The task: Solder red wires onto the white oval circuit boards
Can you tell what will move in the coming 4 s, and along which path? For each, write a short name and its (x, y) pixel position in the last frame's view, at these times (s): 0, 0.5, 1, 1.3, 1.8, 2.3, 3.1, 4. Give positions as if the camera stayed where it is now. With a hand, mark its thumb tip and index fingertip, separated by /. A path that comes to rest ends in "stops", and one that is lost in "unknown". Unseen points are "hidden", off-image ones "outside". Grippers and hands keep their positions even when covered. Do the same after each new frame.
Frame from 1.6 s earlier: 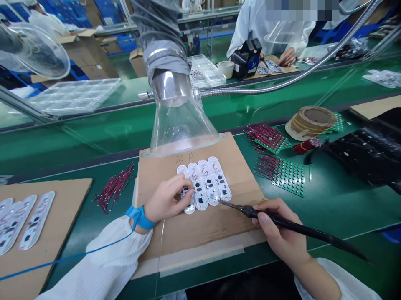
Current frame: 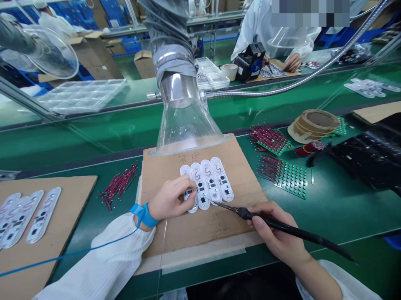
black soldering iron: (268, 221) (280, 220) (262, 218) (259, 220) (257, 220) (256, 220) (251, 221) (244, 221)
left hand: (193, 190)/(194, 194) (180, 183)/(180, 186) (181, 196)/(178, 199) (181, 195)/(179, 199) (181, 197)/(180, 201) (181, 197)/(181, 201) (173, 195)/(172, 198) (175, 199)/(175, 201)
right hand: (251, 216)/(250, 214) (265, 212)/(260, 211) (249, 210)/(247, 211) (246, 212)/(243, 213) (243, 212)/(241, 212) (242, 213)/(241, 214) (239, 214)/(236, 212) (231, 214)/(230, 214)

